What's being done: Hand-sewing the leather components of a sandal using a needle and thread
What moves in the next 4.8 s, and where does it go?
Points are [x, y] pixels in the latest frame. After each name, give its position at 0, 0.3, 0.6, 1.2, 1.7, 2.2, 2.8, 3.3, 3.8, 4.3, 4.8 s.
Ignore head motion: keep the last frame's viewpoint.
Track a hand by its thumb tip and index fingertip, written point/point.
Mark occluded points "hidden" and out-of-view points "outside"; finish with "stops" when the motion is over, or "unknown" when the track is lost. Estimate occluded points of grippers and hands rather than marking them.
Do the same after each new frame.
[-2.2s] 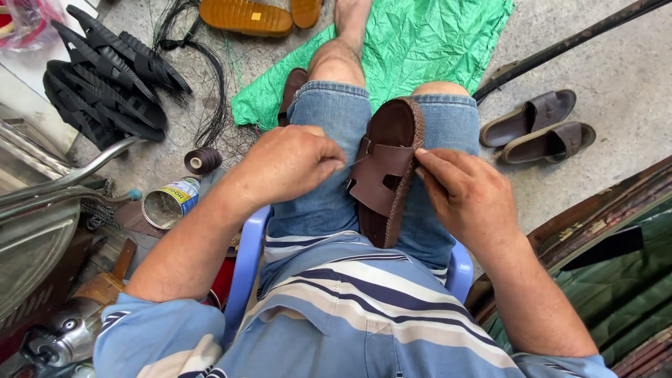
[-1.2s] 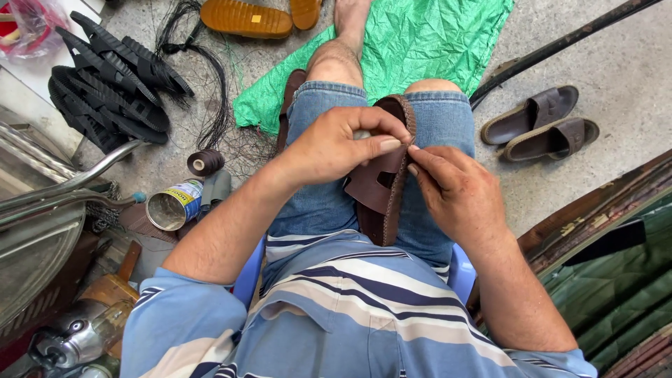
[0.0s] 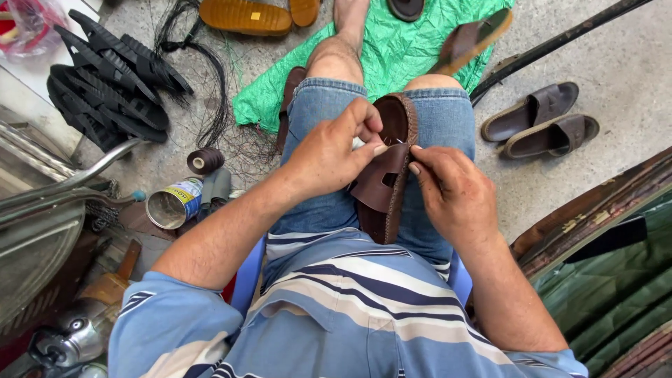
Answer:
brass-handled sewing awl: [405, 146] [407, 144] [405, 143] [434, 149] [461, 155] [467, 175] [462, 164] [458, 155] [460, 157] [501, 141] [413, 153]
dark sewing thread: [388, 141] [394, 141] [404, 145] [421, 151] [436, 158] [421, 174] [417, 159] [415, 148] [413, 147] hidden hidden
left hand: [379, 150]/[378, 124] [384, 148]/[381, 126] [392, 148]/[390, 137] [378, 154]/[400, 140] [384, 156]/[417, 128] [406, 171]/[409, 164] [378, 182]/[394, 171] [357, 148]/[360, 159] [371, 145]/[386, 124] [287, 89]/[290, 98] [392, 173]/[383, 146]
right hand: [413, 164]/[414, 152] [413, 163]/[414, 151] [413, 161]/[413, 146] [414, 166]/[413, 154] [488, 189]/[471, 146] [430, 167]/[430, 176] [491, 164]/[495, 146] [425, 151]/[425, 144] [424, 147]/[422, 140] [481, 150]/[478, 112] [445, 168]/[414, 149]

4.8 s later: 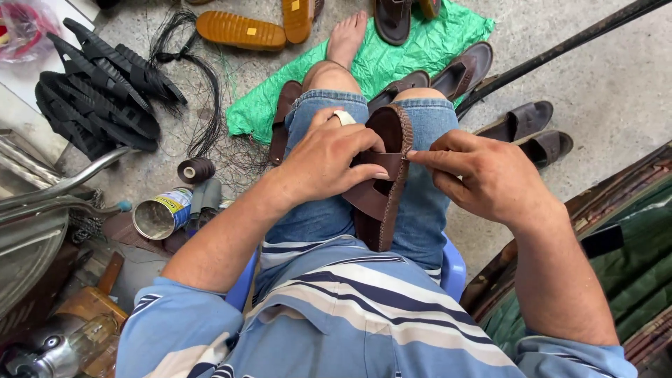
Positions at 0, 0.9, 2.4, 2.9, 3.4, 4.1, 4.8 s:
brown leather slide sandal with stitched sole: [380, 180] [380, 181] [385, 183] [394, 193] [392, 191] [391, 188] [384, 183]
brass-handled sewing awl: [406, 158] [402, 155] [446, 161] [448, 179] [445, 171] [441, 160] [448, 167]
dark sewing thread: hidden [388, 155] [427, 160] [445, 158] [464, 156] hidden hidden
left hand: [387, 176]/[379, 151] [376, 161]/[376, 156] [400, 163]/[430, 131] [401, 168]/[405, 159] [396, 177]/[400, 175] [353, 148]/[356, 160] [380, 142]/[393, 132]
right hand: [437, 172]/[408, 154] [414, 174]/[413, 163] [470, 195]/[450, 156] [427, 165]/[424, 168] [534, 146]/[525, 150] [423, 154]/[424, 151] [414, 158]/[416, 157]

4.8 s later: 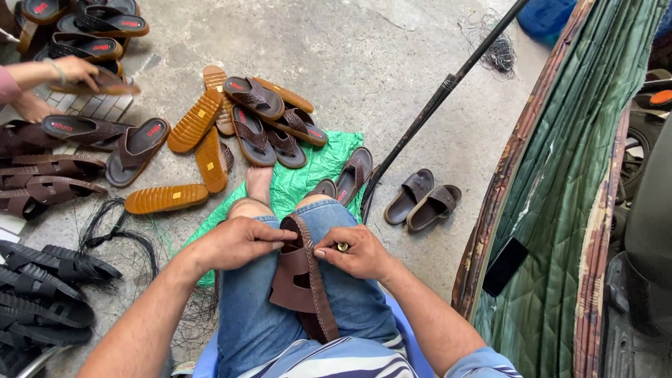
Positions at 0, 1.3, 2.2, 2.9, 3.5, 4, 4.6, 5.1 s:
brass-handled sewing awl: [341, 247] [307, 247] [308, 254] [312, 248] [313, 248] [309, 247] [330, 251] [350, 254]
dark sewing thread: hidden hidden hidden [299, 254] [284, 265] [300, 247] [330, 239] [319, 260]
left hand: [284, 248]/[294, 236] [302, 275]/[288, 255] [313, 266]/[305, 264] [293, 269]/[294, 254] [286, 251]/[296, 244] [295, 254]/[297, 234] [285, 239]/[317, 239] [310, 259]/[312, 253]
right hand: [313, 250]/[315, 248] [329, 247]/[312, 248] [324, 249]/[309, 248] [333, 255]/[318, 245] [330, 258]/[316, 248] [320, 260]/[313, 250] [364, 254]/[339, 241] [332, 257]/[328, 248]

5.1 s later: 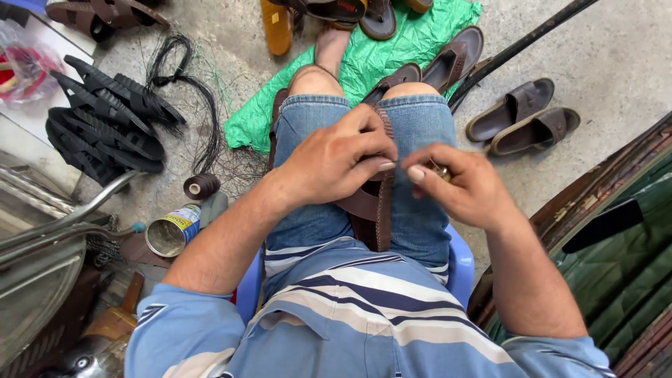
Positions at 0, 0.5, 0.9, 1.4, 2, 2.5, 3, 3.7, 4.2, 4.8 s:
brass-handled sewing awl: [441, 171] [540, 173] [491, 162] [434, 150] [448, 154] [412, 144] [391, 145] [389, 138] [386, 147] [385, 147]
dark sewing thread: [399, 168] [437, 133] [364, 151] [391, 151] [397, 158] [307, 147] hidden hidden hidden hidden
left hand: [389, 165]/[394, 158] [370, 173]/[379, 169] [344, 159]/[346, 150] [347, 158]/[358, 124] [364, 168]/[374, 130] [210, 111]/[198, 110] [380, 172]/[377, 121] [384, 163]/[383, 114] [379, 165]/[377, 150] [387, 163]/[397, 157]
right hand: [417, 169]/[413, 155] [561, 118]/[571, 134] [422, 155]/[419, 132] [404, 144]/[399, 137] [411, 161]/[411, 159] [439, 163]/[415, 137] [426, 156]/[392, 143] [407, 148]/[394, 140] [415, 159]/[396, 147] [415, 164]/[395, 144]

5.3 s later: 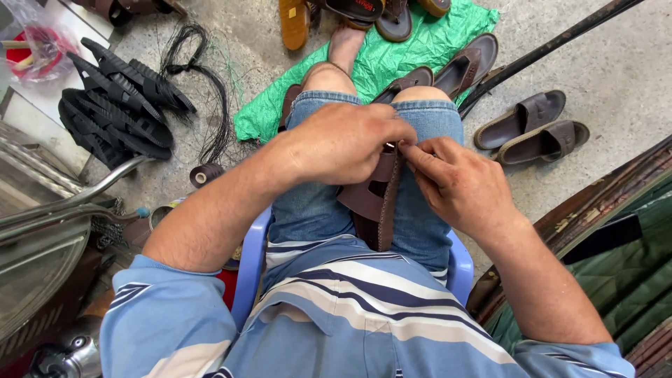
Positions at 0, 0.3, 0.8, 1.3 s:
brass-handled sewing awl: [396, 146] [416, 150] [451, 156] [416, 168]
dark sewing thread: hidden [425, 144] [374, 153] [362, 158]
left hand: [384, 148]/[410, 141] [388, 135]/[413, 125] [350, 163]/[371, 115] [351, 173]/[367, 123]
right hand: [419, 172]/[402, 150] [465, 175]/[452, 131] [420, 158]/[425, 147] [390, 164]/[383, 153]

